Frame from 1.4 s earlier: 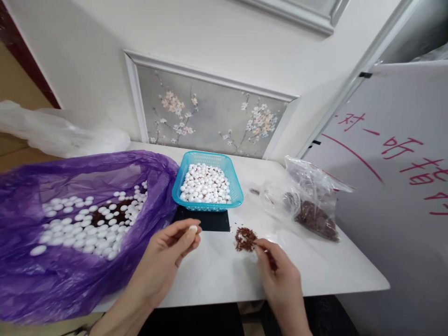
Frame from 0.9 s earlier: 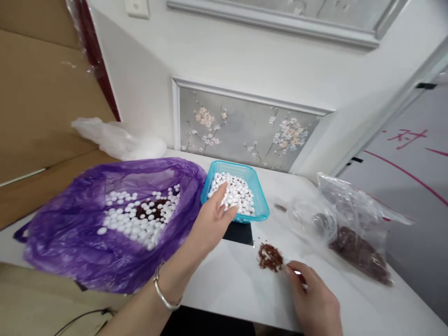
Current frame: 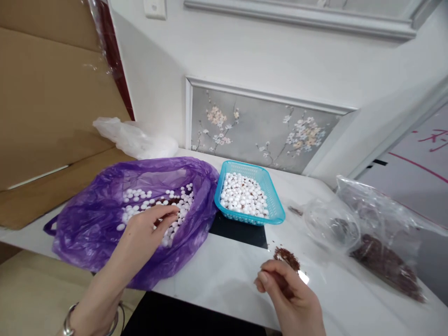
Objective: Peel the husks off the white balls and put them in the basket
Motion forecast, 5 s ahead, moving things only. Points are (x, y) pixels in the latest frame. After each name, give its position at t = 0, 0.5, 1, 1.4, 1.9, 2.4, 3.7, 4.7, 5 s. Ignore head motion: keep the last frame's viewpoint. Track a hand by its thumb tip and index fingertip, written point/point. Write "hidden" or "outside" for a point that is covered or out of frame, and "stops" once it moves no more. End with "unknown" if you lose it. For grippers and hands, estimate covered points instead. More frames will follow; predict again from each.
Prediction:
small white ball: hidden (231, 252) (238, 260) (239, 265) (242, 265) (232, 253) hidden hidden hidden
small white ball: (121, 227) (121, 227) (121, 227) (121, 227) (121, 227) (121, 227) hidden (230, 266) (231, 268)
left hand: (178, 218)/(183, 215) (233, 250)/(234, 247) (241, 259)/(241, 259) (241, 262)/(241, 260) (241, 257)/(245, 259) (238, 255)/(236, 249) (130, 217)/(131, 225) (234, 259)/(233, 263) (235, 265)/(232, 265)
right hand: (262, 271)/(261, 271) (252, 269)/(249, 270) (245, 267)/(245, 276) (243, 268)/(244, 277) (258, 260)/(256, 259) (309, 266)/(305, 266) (258, 277)/(261, 277) (240, 271)/(239, 280) (240, 271)/(238, 280)

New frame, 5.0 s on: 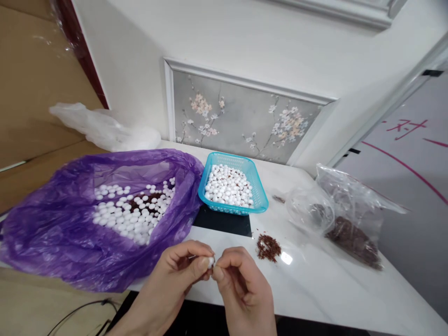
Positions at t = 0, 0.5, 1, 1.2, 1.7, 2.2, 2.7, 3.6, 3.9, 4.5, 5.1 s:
left hand: (212, 260)/(210, 260) (215, 260)/(215, 264) (212, 258)/(210, 250) (215, 258)/(210, 253) (222, 182)/(215, 168) (171, 193)/(174, 186) (146, 213)/(155, 213) (222, 251)/(226, 256) (222, 254)/(225, 255) (224, 259)/(228, 263) (222, 257)/(220, 244)
right hand: (217, 265)/(216, 274) (217, 263)/(222, 261) (240, 261)/(235, 263) (235, 270)/(231, 273) (283, 257)/(278, 257) (281, 263)/(282, 258) (250, 260)/(248, 258) (226, 265)/(224, 271) (226, 266)/(226, 273) (224, 260)/(232, 260) (290, 245)/(288, 243)

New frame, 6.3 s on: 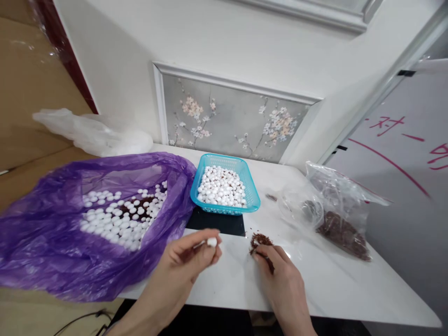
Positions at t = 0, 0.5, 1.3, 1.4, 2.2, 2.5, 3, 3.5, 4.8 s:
small white ball: hidden hidden hidden hidden (215, 251) (216, 255) (218, 256) (216, 256) (206, 257)
left hand: (215, 243)/(216, 229) (212, 204)/(215, 188) (149, 202)/(160, 196) (147, 201)/(155, 194) (215, 244)/(219, 252) (217, 249)/(219, 253) (218, 256)/(218, 254) (218, 262)/(218, 259) (210, 249)/(215, 262)
right hand: (261, 254)/(254, 253) (269, 254)/(264, 249) (261, 254)/(261, 251) (259, 255)/(259, 251) (224, 264)/(223, 265) (222, 259)/(220, 267) (217, 261)/(217, 270) (216, 260)/(221, 256) (235, 186)/(231, 186)

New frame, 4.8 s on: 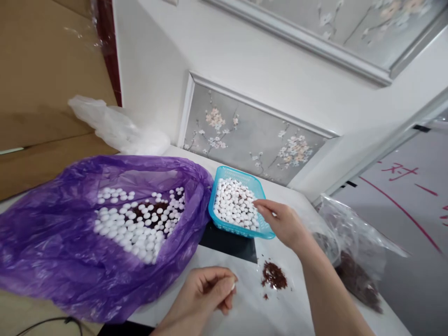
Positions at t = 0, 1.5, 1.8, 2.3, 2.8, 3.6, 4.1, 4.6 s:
small white ball: (232, 285) (242, 274) hidden hidden hidden hidden hidden hidden
left hand: (239, 276)/(240, 292) (246, 273)/(243, 270) (266, 225)/(258, 203) (162, 213)/(169, 210) (185, 221)/(186, 217) (248, 282)/(247, 279) (250, 283)/(248, 281) (252, 288)/(248, 284)
right hand: (259, 207)/(253, 205) (274, 294)/(268, 300) (282, 300)/(274, 302) (279, 299)/(270, 297) (267, 305)/(263, 304) (264, 294)/(260, 308) (264, 294)/(259, 308) (260, 291)/(255, 304)

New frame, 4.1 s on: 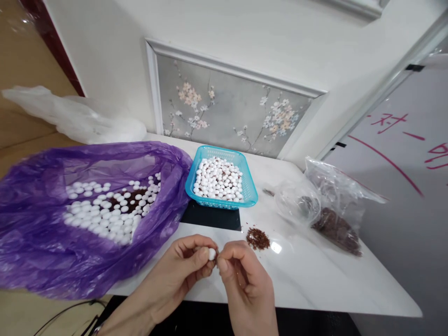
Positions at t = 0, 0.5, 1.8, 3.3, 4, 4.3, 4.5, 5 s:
small white ball: hidden hidden hidden hidden hidden hidden (217, 239) (220, 248)
left hand: (212, 251)/(214, 249) (215, 254)/(215, 252) (214, 261)/(214, 248) (227, 193)/(222, 171) (139, 201)/(151, 199) (170, 208)/(174, 201) (218, 241)/(222, 234) (222, 244)/(226, 242)
right hand: (223, 258)/(219, 270) (221, 256)/(217, 268) (235, 252)/(230, 261) (220, 265)/(216, 274) (230, 266)/(225, 272) (262, 249)/(255, 246) (251, 246)/(243, 245) (251, 248)/(246, 251)

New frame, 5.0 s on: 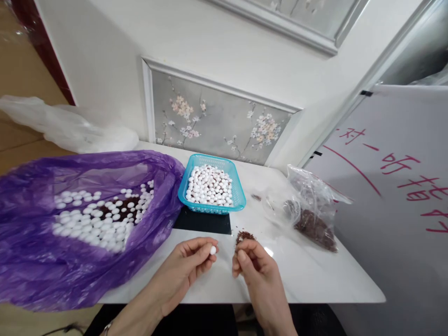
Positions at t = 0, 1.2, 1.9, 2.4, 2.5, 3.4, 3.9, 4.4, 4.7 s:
small white ball: hidden hidden hidden hidden hidden (147, 238) (171, 249) (186, 240) (199, 243)
left hand: (215, 246)/(218, 244) (214, 251)/(215, 256) (212, 244)/(213, 240) (168, 203)/(175, 192) (141, 212)/(150, 207) (147, 235)/(149, 233) (173, 243)/(176, 244) (188, 234)/(189, 239) (201, 236)/(202, 239)
right hand: (240, 248)/(236, 251) (215, 252)/(219, 254) (220, 260)/(217, 265) (214, 267)/(212, 275) (213, 268)/(211, 276) (210, 270)/(209, 278) (204, 277)/(205, 243) (218, 282)/(209, 265) (266, 256)/(260, 252)

